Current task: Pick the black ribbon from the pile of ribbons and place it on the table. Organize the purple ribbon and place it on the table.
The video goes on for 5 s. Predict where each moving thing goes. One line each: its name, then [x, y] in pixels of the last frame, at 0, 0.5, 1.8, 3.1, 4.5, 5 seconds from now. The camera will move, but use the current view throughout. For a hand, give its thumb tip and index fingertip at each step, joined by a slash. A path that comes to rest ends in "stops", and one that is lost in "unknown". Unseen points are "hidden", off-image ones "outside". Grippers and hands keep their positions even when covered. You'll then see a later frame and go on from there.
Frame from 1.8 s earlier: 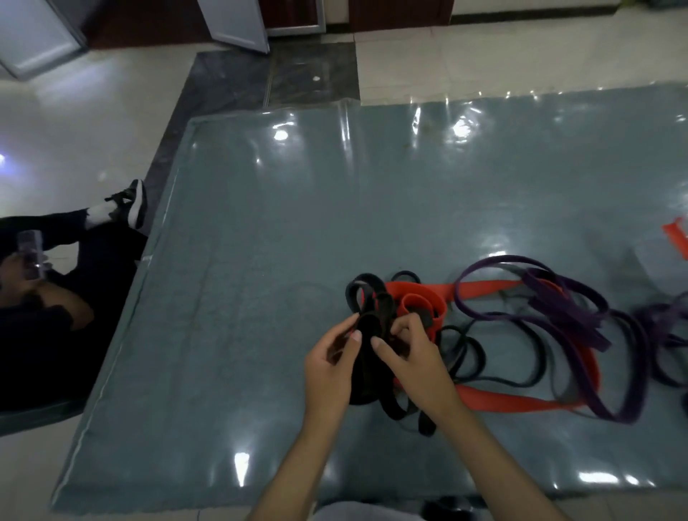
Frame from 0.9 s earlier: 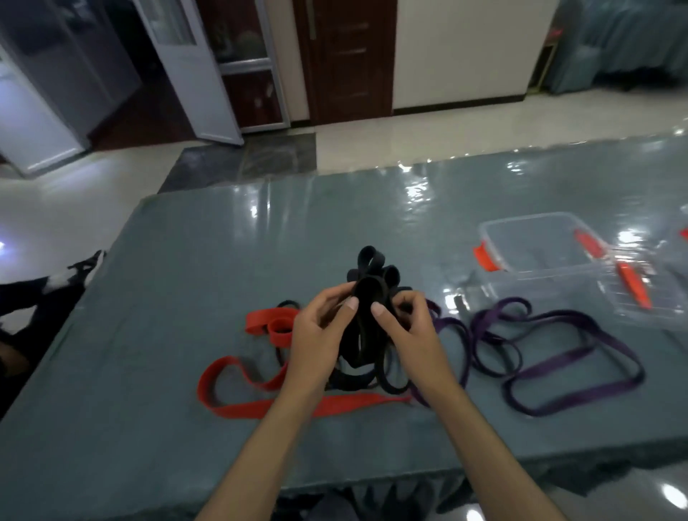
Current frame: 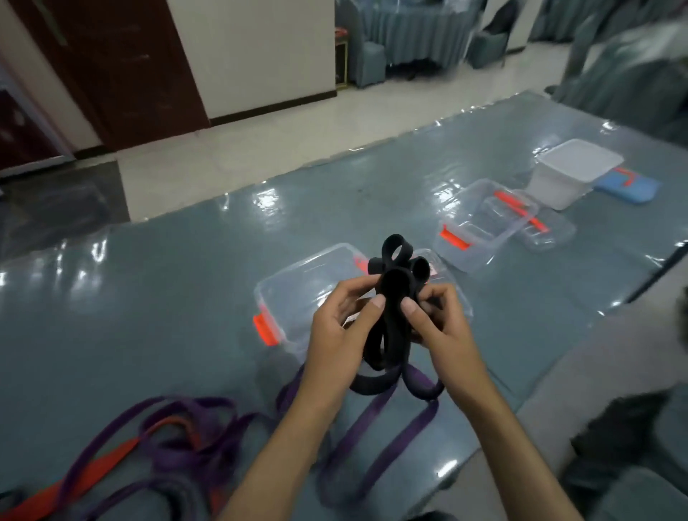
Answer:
wide black ribbon: [394, 314] [499, 285] [493, 295] [493, 295] hidden hidden
left hand: [377, 299]/[381, 281] [537, 252]/[539, 238] [540, 282]/[522, 277] [346, 424]/[336, 415] outside outside
right hand: [402, 302]/[418, 305] [558, 250]/[561, 257] [572, 260]/[567, 260] [380, 370]/[379, 368] [252, 486]/[247, 474] [220, 477]/[213, 427]

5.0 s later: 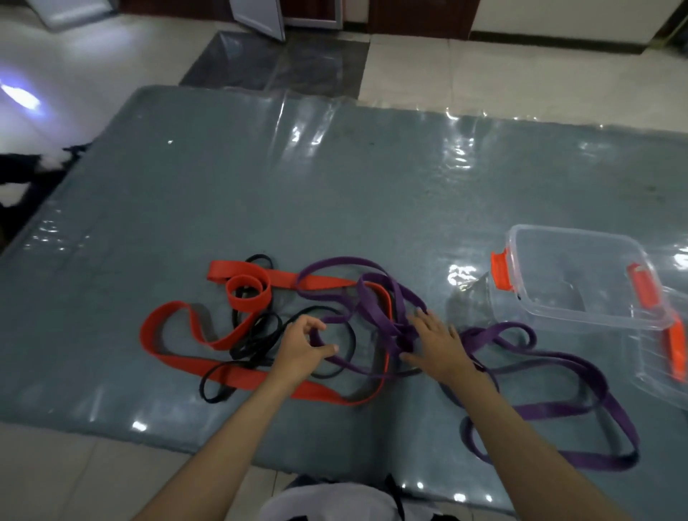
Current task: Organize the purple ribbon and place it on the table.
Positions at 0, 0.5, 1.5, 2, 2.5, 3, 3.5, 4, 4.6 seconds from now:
purple ribbon: [368, 307] [371, 296] [321, 240] [276, 228] [256, 195] [257, 220] [316, 248] [416, 314] [523, 378]
left hand: [337, 350]/[324, 335] [353, 336]/[354, 326] [308, 257]/[303, 224] [193, 214]/[187, 167] [166, 148]/[170, 109] [168, 174]/[156, 140] [240, 238]/[241, 209] [364, 300]/[364, 276] [536, 394]/[525, 360]
right hand: [402, 355]/[409, 315] [400, 317]/[403, 307] [344, 297]/[371, 245] [237, 266]/[267, 217] [209, 246]/[217, 212] [247, 201]/[252, 198] [297, 225]/[302, 217] [441, 317]/[470, 314] [608, 413]/[631, 397]

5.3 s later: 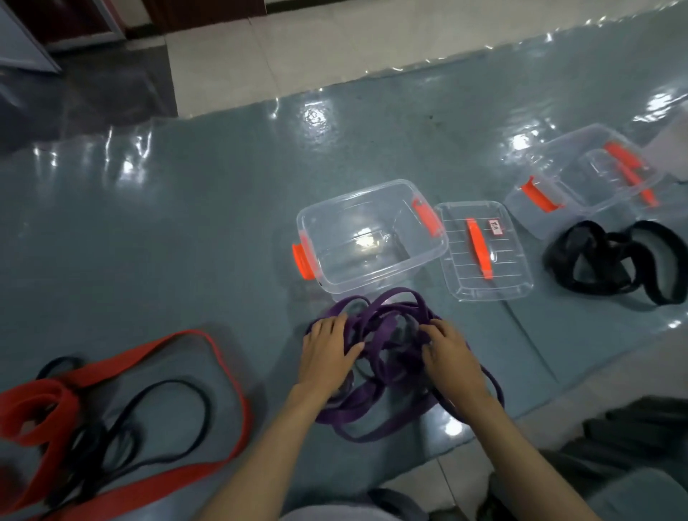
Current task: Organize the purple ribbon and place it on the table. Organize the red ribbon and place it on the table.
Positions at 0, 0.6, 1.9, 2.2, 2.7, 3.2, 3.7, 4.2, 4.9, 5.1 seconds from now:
purple ribbon: [387, 346] [388, 330] stops
red ribbon: [65, 430] [65, 430] [53, 436] [48, 459] [30, 463] stops
thin black ribbon: [107, 443] [107, 443] [84, 466] [96, 459] [105, 450] [41, 444] outside outside [3, 457] [1, 453]
left hand: [363, 341]/[343, 312] [248, 433]/[238, 412] outside outside [14, 455]/[15, 444] [29, 467]/[26, 449] outside outside outside outside
right hand: [427, 349]/[422, 329] [299, 409]/[288, 373] [79, 485]/[66, 447] [86, 472]/[80, 432] [87, 464]/[101, 431] [17, 480]/outside [119, 399]/[122, 385] [17, 384]/[9, 385] [117, 377]/[109, 371] [95, 360]/[79, 359]

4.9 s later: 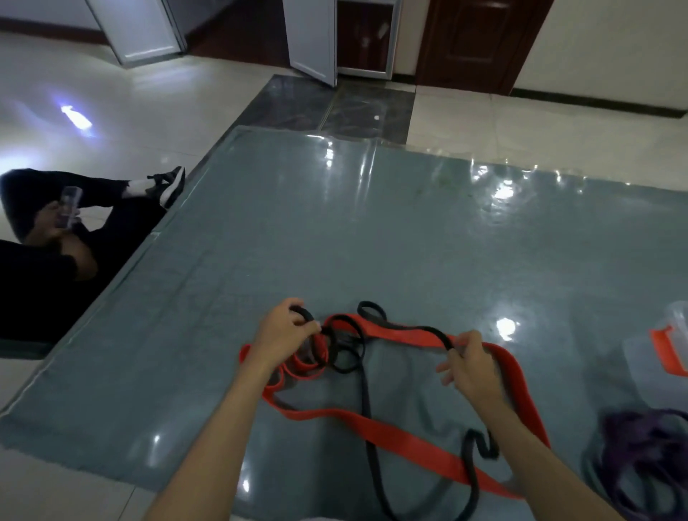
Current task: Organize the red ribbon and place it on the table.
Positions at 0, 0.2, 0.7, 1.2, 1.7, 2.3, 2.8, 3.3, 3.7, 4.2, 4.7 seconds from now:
red ribbon: [323, 371] [323, 371] [323, 371] [323, 371] [323, 371] [346, 369] [350, 354] [344, 359] [341, 368] [340, 331] [344, 383]
thin black ribbon: [363, 365] [369, 359] [382, 363] [392, 385] [424, 411] [408, 411] [404, 385] [397, 383] [382, 387] stops
left hand: [319, 326]/[307, 310] [365, 360]/[359, 341] [366, 371]/[370, 342] [387, 429]/[402, 405] [417, 469]/[425, 448] [368, 388]/[364, 395] [363, 354]/[368, 348] [347, 352]/[348, 326] [326, 366]/[321, 331] [291, 312]/[301, 285] [336, 396]/[328, 383]
right hand: [454, 354]/[456, 346] [447, 331]/[440, 323] [458, 376]/[466, 361] [504, 434]/[494, 429] [614, 477]/[631, 443] [546, 414]/[584, 389] [519, 361]/[517, 354] [499, 333]/[514, 311] [475, 341]/[466, 340] [445, 302]/[443, 302] [399, 369]/[408, 361]

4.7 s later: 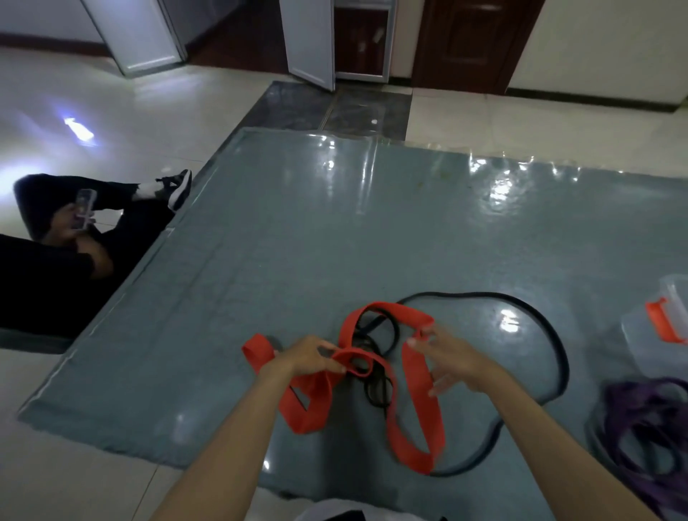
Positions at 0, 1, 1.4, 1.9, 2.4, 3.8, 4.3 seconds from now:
red ribbon: [355, 365] [352, 312] [408, 303] [607, 354] outside outside outside
left hand: [350, 370]/[341, 360] [332, 302]/[316, 273] [431, 287]/[404, 247] outside/[675, 276] outside outside outside
right hand: [409, 340]/[417, 335] [427, 292]/[426, 297] [434, 292]/[430, 287] outside outside outside outside

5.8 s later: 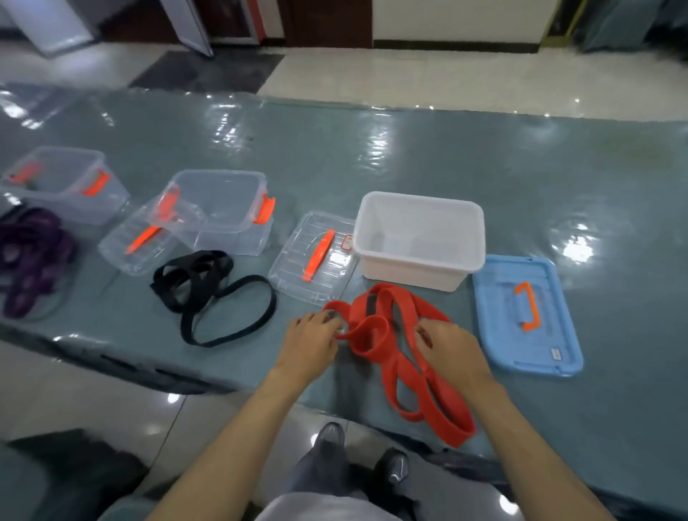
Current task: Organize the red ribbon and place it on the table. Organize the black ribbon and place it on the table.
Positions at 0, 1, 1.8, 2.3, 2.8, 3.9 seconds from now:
left hand: [328, 348]/[337, 334] [3, 370]/[4, 363] outside outside outside outside
right hand: [419, 333]/[424, 341] [34, 319]/[42, 318] outside outside outside outside

